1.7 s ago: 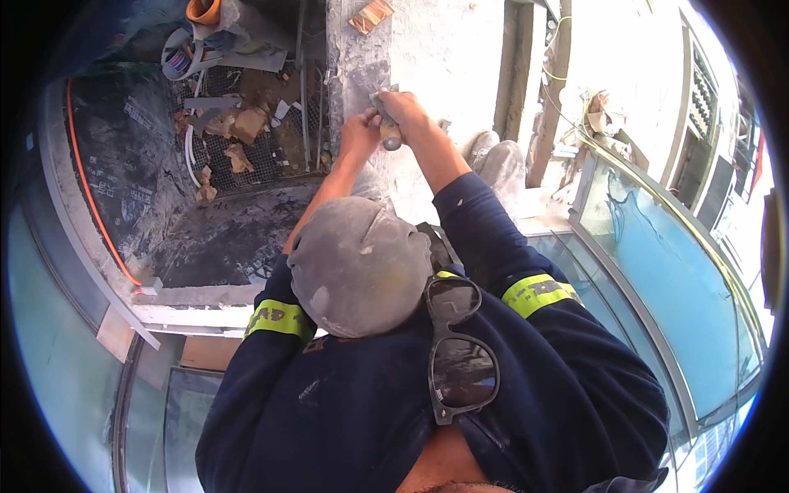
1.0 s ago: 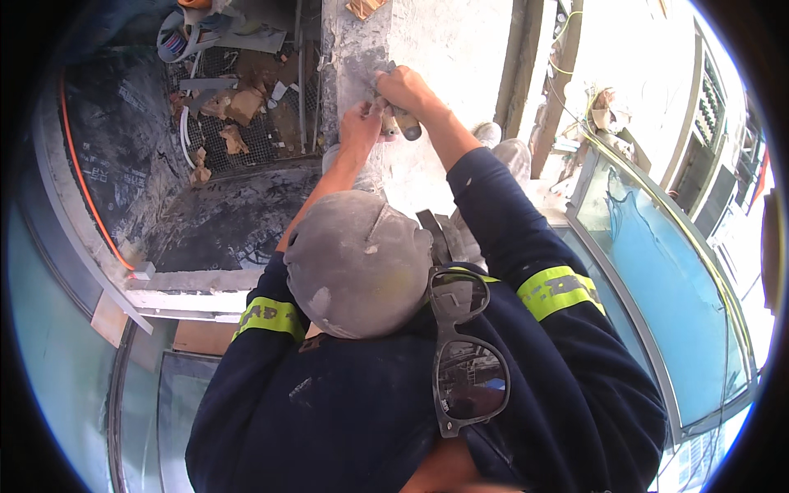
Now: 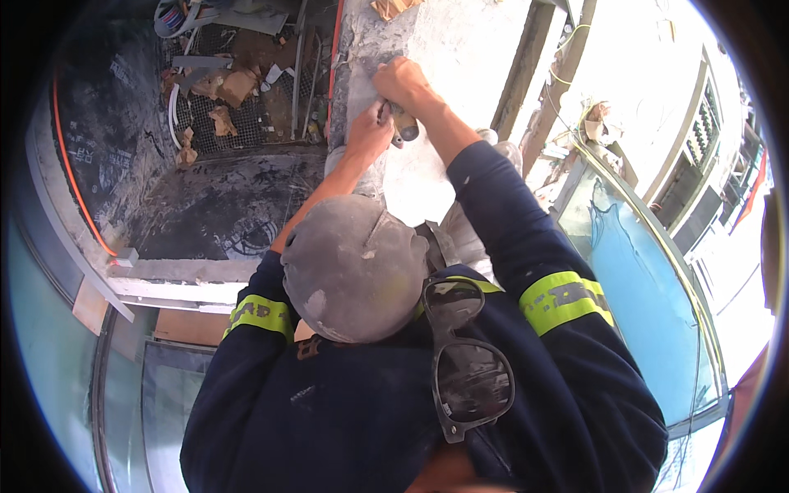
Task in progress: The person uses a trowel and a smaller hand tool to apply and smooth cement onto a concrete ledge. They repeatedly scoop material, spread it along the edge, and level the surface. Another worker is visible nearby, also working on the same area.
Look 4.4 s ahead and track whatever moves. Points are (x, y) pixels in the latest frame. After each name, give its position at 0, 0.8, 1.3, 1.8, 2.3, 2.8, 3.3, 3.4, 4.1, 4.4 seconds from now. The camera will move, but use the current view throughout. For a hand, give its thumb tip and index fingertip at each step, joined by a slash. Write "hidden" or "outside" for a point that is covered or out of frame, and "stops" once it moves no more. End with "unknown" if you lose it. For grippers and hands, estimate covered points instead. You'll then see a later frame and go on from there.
wide scraper with thick handle: (402, 115) (397, 93) (428, 52) (398, 103) (380, 108) (373, 79) (388, 88) (386, 97) (420, 121) (382, 116)
narrower putty knife: (383, 112) (376, 93) (385, 89) (363, 89) (357, 90) (359, 91) (362, 85) (361, 87) (366, 90) (369, 92)
left hand: (391, 107)/(391, 106) (389, 100)/(378, 101) (385, 96)/(396, 108) (368, 93)/(371, 108) (366, 93)/(369, 114) (368, 91)/(370, 114) (367, 86)/(367, 105) (369, 88)/(371, 97) (377, 97)/(352, 88) (369, 101)/(359, 115)
right hand: (382, 75)/(383, 82) (394, 98)/(386, 73) (421, 67)/(428, 39) (399, 93)/(395, 99) (381, 96)/(376, 109) (377, 80)/(372, 90) (393, 81)/(382, 92) (393, 92)/(378, 98) (423, 104)/(410, 107) (380, 97)/(371, 104)

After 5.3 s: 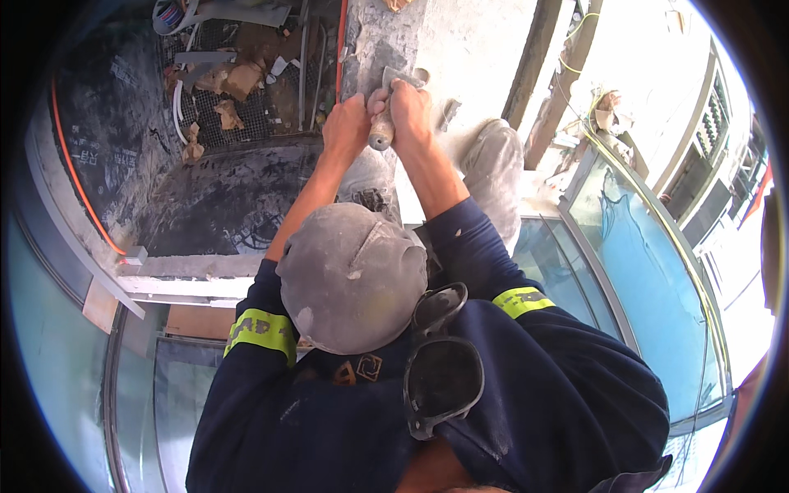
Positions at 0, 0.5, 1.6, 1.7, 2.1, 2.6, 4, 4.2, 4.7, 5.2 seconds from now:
wide scraper with thick handle: (386, 107) (386, 84) (394, 97) (385, 77) (408, 100) (400, 80) (409, 96) (389, 95) (434, 66) (427, 95)
narrower putty knife: (374, 89) (371, 85) (375, 81) (368, 77) (384, 72) (369, 82) (381, 84) (370, 83) (377, 84) (327, 86)
left hand: (381, 102)/(364, 111) (380, 94)/(361, 105) (380, 93)/(366, 104) (379, 92)/(366, 105) (379, 78)/(382, 103) (364, 70)/(369, 103) (379, 91)/(368, 109) (381, 97)/(369, 107) (368, 87)/(365, 105) (321, 97)/(320, 103)
right hand: (396, 82)/(383, 90) (390, 65)/(380, 72) (394, 60)/(384, 68) (394, 59)/(383, 67) (410, 77)/(398, 86) (403, 48)/(385, 58) (411, 71)/(398, 82) (392, 67)/(382, 83) (423, 46)/(421, 42) (424, 125)/(430, 89)

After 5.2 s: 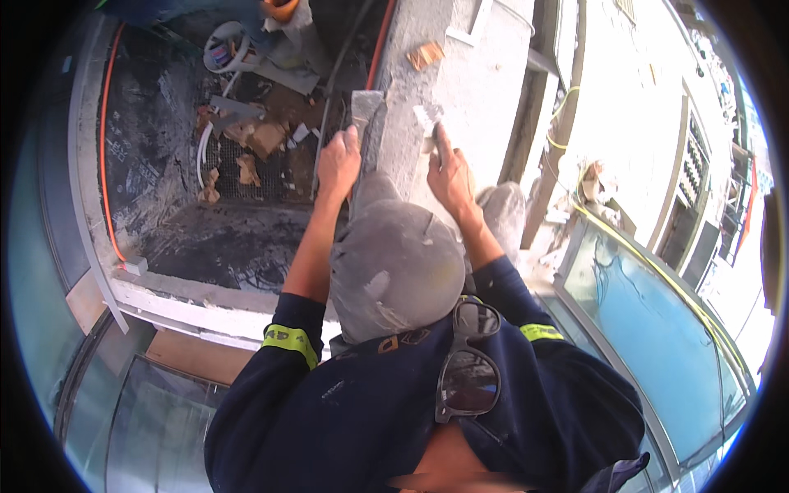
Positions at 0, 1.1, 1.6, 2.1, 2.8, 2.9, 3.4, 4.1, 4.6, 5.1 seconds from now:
wide scraper with thick handle: (438, 133) (411, 90) (386, 95) (388, 87) (564, 170) (552, 188) (536, 96) hidden (153, 71) (208, 15)
narrower putty knife: (359, 123) (331, 92) (317, 133) (325, 87) (464, 56) (384, 138) (230, 214) outside (309, 10) (286, 32)
left hand: (354, 129)/(350, 139) (336, 113)/(342, 107) (324, 145)/(328, 140) (339, 90)/(339, 109) (591, 118)/(483, 122) (519, 127)/(423, 160) (247, 195)/(272, 205) outside (317, 17)/(358, 10) (283, 39)/(339, 21)
right hand: (435, 159)/(440, 128) (416, 112)/(422, 83) (416, 128)/(389, 107) (408, 125)/(395, 93) (509, 118)/(477, 114) (504, 154)/(471, 141) (546, 158)/(553, 145) outside (249, 187)/(261, 75) (270, 128)/(301, 75)

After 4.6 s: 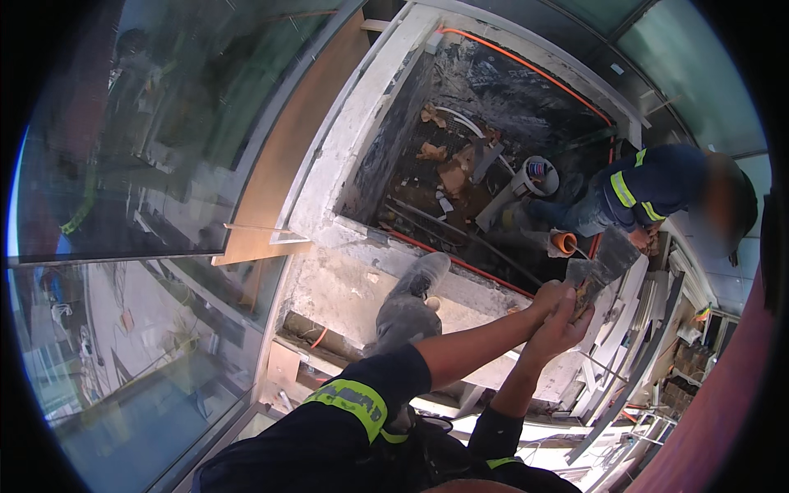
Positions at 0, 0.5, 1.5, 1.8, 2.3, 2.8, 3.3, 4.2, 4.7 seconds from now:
wide scraper with thick handle: (593, 281) (593, 289) (595, 298) (591, 294) (594, 294) (592, 297) (589, 284) (590, 295) (589, 282)
narrower putty knife: (571, 279) (567, 270) (574, 278) (573, 273) (569, 273) (570, 274) (564, 262) (564, 273) (568, 259)
left hand: (568, 282)/(563, 295) (567, 271)/(563, 288) (571, 276)/(567, 291) (569, 273)/(566, 290) (567, 272)/(564, 288) (566, 276)/(562, 293) (560, 264)/(557, 283) (559, 274)/(558, 296) (567, 262)/(566, 280)
right hand: (574, 292)/(578, 288) (576, 294)/(573, 293) (578, 298)/(568, 309) (575, 294)/(565, 303) (572, 296)/(566, 304) (563, 297)/(562, 305) (554, 290)/(560, 298) (552, 302)/(564, 304) (551, 289)/(561, 289)

